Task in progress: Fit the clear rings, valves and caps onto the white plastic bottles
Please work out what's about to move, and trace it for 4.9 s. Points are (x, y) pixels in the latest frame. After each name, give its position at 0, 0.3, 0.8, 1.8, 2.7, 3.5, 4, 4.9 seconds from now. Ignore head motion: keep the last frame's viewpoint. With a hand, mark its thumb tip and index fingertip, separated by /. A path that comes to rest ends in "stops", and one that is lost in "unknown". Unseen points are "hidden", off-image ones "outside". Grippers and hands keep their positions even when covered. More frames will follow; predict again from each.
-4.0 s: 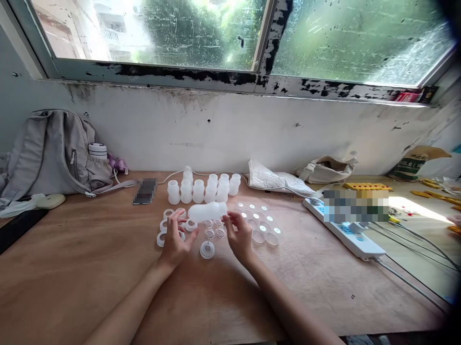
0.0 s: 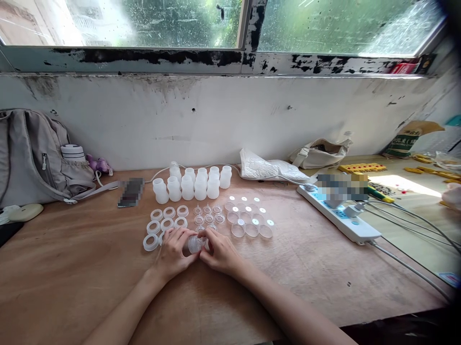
ribbed screw ring: (193, 245) (193, 244) (186, 240) (183, 239) (180, 237) stops
clear silicone nipple: (203, 243) (204, 243) (212, 232) (221, 228) stops
white plastic bottle: (175, 173) (175, 173) (175, 173) (175, 173) (175, 173) (173, 174) (172, 169) (203, 243)
clear dome cap: (174, 165) (174, 165) (174, 165) (174, 165) (174, 165) (170, 159) (166, 152) (222, 227)
ribbed screw ring: (174, 169) (174, 169) (174, 169) (174, 169) (174, 169) (172, 164) (169, 158) (215, 232)
left hand: (196, 248)/(198, 236) (198, 248)/(199, 236) (194, 245)/(189, 232) (188, 242)/(186, 227) (188, 237)/(185, 223) (178, 165)/(171, 167) (173, 160)/(165, 152) (205, 254)/(207, 229)
right hand: (205, 249)/(198, 239) (206, 249)/(200, 239) (212, 232)/(212, 226) (225, 229)/(222, 227) (220, 226)/(222, 215) (218, 224)/(215, 219) (219, 224)/(215, 220) (230, 222)/(218, 220)

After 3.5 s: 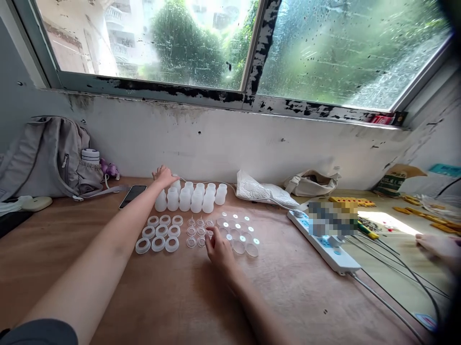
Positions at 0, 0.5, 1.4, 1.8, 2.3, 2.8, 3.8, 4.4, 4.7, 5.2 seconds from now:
white plastic bottle: (174, 185) (174, 181) (192, 252) (189, 260) (187, 266) (177, 278) (190, 266) (188, 263) (189, 265) (176, 278)
clear dome cap: (174, 171) (171, 167) (211, 239) (207, 250) (209, 258) (210, 265) (213, 259) (208, 251) (212, 257) (213, 263)
ribbed screw ring: (174, 176) (173, 172) (204, 243) (200, 253) (201, 260) (201, 267) (204, 261) (200, 253) (202, 258) (200, 263)
left hand: (180, 177)/(173, 179) (176, 174)/(171, 166) (192, 261)/(197, 237) (187, 268)/(196, 245) (190, 286)/(199, 259) (184, 284)/(198, 279) (195, 287)/(203, 256) (190, 274)/(198, 247) (195, 283)/(199, 256) (186, 273)/(199, 276)
right hand: (208, 236)/(206, 230) (209, 236)/(206, 232) (218, 233)/(208, 231) (201, 242)/(204, 250) (208, 247)/(213, 262) (210, 257)/(209, 266) (212, 245)/(215, 259) (205, 238)/(214, 251) (211, 239)/(219, 256) (217, 245)/(213, 258)

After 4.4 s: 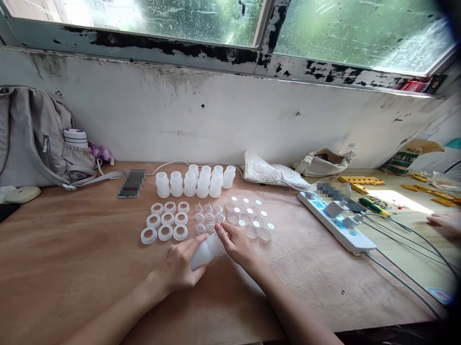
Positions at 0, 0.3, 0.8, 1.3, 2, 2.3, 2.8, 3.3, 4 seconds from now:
white plastic bottle: (202, 255) (204, 258) (192, 275) (184, 274) (182, 246) (180, 242) (187, 249) (194, 255) (190, 269)
clear dome cap: (221, 240) (226, 246) (229, 253) (239, 234) (244, 247) stops
ribbed screw ring: (215, 244) (218, 250) (219, 258) (212, 259) (195, 223) (190, 219) (193, 224) (199, 230) (203, 235)
clear silicone nipple: hidden hidden (226, 253) (221, 253) (199, 212) (193, 209) (196, 213) (203, 223) (206, 228)
left hand: (205, 265)/(211, 237) (212, 277)/(213, 246) (202, 268)/(216, 268) (192, 263)/(211, 268) (186, 231)/(198, 233) (182, 227)/(197, 224) (198, 242)/(198, 242) (209, 255)/(204, 243) (199, 264)/(204, 265)
right hand: (219, 227)/(229, 241) (227, 228)/(236, 246) (235, 236)/(231, 250) (253, 223)/(239, 229) (248, 242)/(253, 233) (243, 240)/(249, 232) (210, 223)/(210, 221) (190, 228)/(190, 224) (193, 236)/(197, 235)

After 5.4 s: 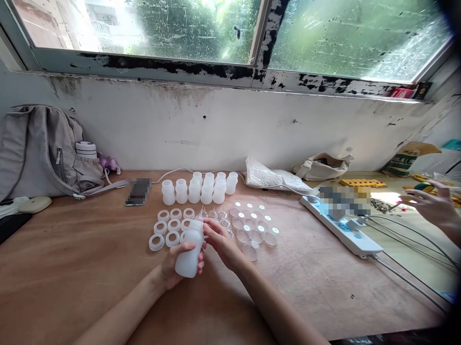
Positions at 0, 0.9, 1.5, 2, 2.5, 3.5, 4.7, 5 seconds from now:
white plastic bottle: (189, 253) (196, 260) (198, 261) (198, 262) (199, 262) (199, 264) (204, 252) (206, 255)
ribbed screw ring: (196, 227) (205, 228) (208, 229) (208, 232) (208, 232) (209, 233) (219, 223) (219, 223)
clear silicone nipple: (199, 218) (207, 221) (210, 223) (211, 224) (211, 225) (212, 226) (223, 216) (223, 216)
left hand: (195, 244)/(205, 248) (205, 254)/(210, 252) (208, 255)/(213, 254) (208, 256)/(213, 254) (209, 257)/(214, 255) (210, 258)/(215, 256) (216, 270)/(203, 231) (200, 251)/(206, 244)
right hand: (205, 226)/(197, 222) (207, 230)/(206, 216) (206, 227)/(207, 220) (211, 220)/(211, 224) (214, 219)/(211, 219) (215, 218)/(211, 219) (230, 209)/(225, 208) (230, 210)/(226, 208)

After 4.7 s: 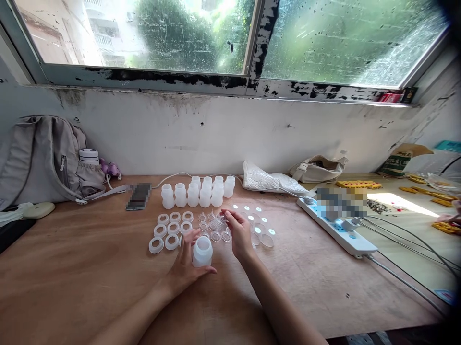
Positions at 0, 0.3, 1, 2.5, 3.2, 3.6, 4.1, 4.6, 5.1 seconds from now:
white plastic bottle: (202, 253) (204, 255) (185, 172) (183, 183) stops
ribbed screw ring: (216, 225) (217, 225) (218, 226) (212, 228) (212, 227) (199, 239) (192, 240) (192, 244) (191, 245)
clear silicone nipple: (220, 218) (220, 218) (222, 219) (215, 221) (216, 221) (203, 233) (198, 237) (198, 242) (198, 243)
left hand: (214, 270)/(201, 233) (198, 252)/(204, 245) (186, 160)/(181, 158) (186, 182)/(183, 182) (195, 201)/(197, 195) (200, 246)/(200, 230) (193, 244)/(196, 230) (193, 246)/(198, 235) (194, 246)/(198, 236)
right hand: (226, 212)/(222, 211) (227, 212)/(223, 210) (228, 212)/(223, 211) (221, 216)/(215, 216) (220, 216)/(217, 219) (205, 228)/(208, 235) (197, 240)/(198, 236) (200, 248)/(199, 243) (200, 248)/(198, 243)

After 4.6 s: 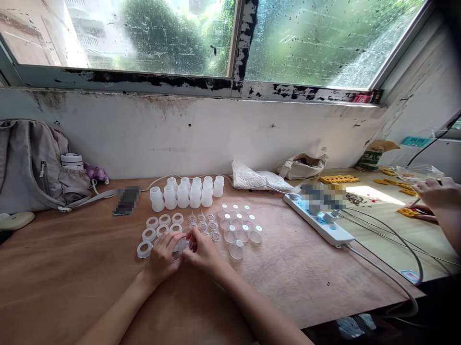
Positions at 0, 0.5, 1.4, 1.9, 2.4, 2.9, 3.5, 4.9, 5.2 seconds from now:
left hand: (182, 248)/(186, 236) (183, 248)/(186, 237) (180, 246)/(184, 235) (181, 246)/(183, 233) (178, 243)/(181, 230) stops
right hand: (189, 249)/(187, 244) (189, 249)/(186, 245) (195, 250)/(187, 246) (193, 250)/(184, 241) (181, 249)/(183, 238) (187, 239)/(182, 232) (191, 238)/(183, 233) (186, 239)/(187, 239) (185, 238)/(187, 235)

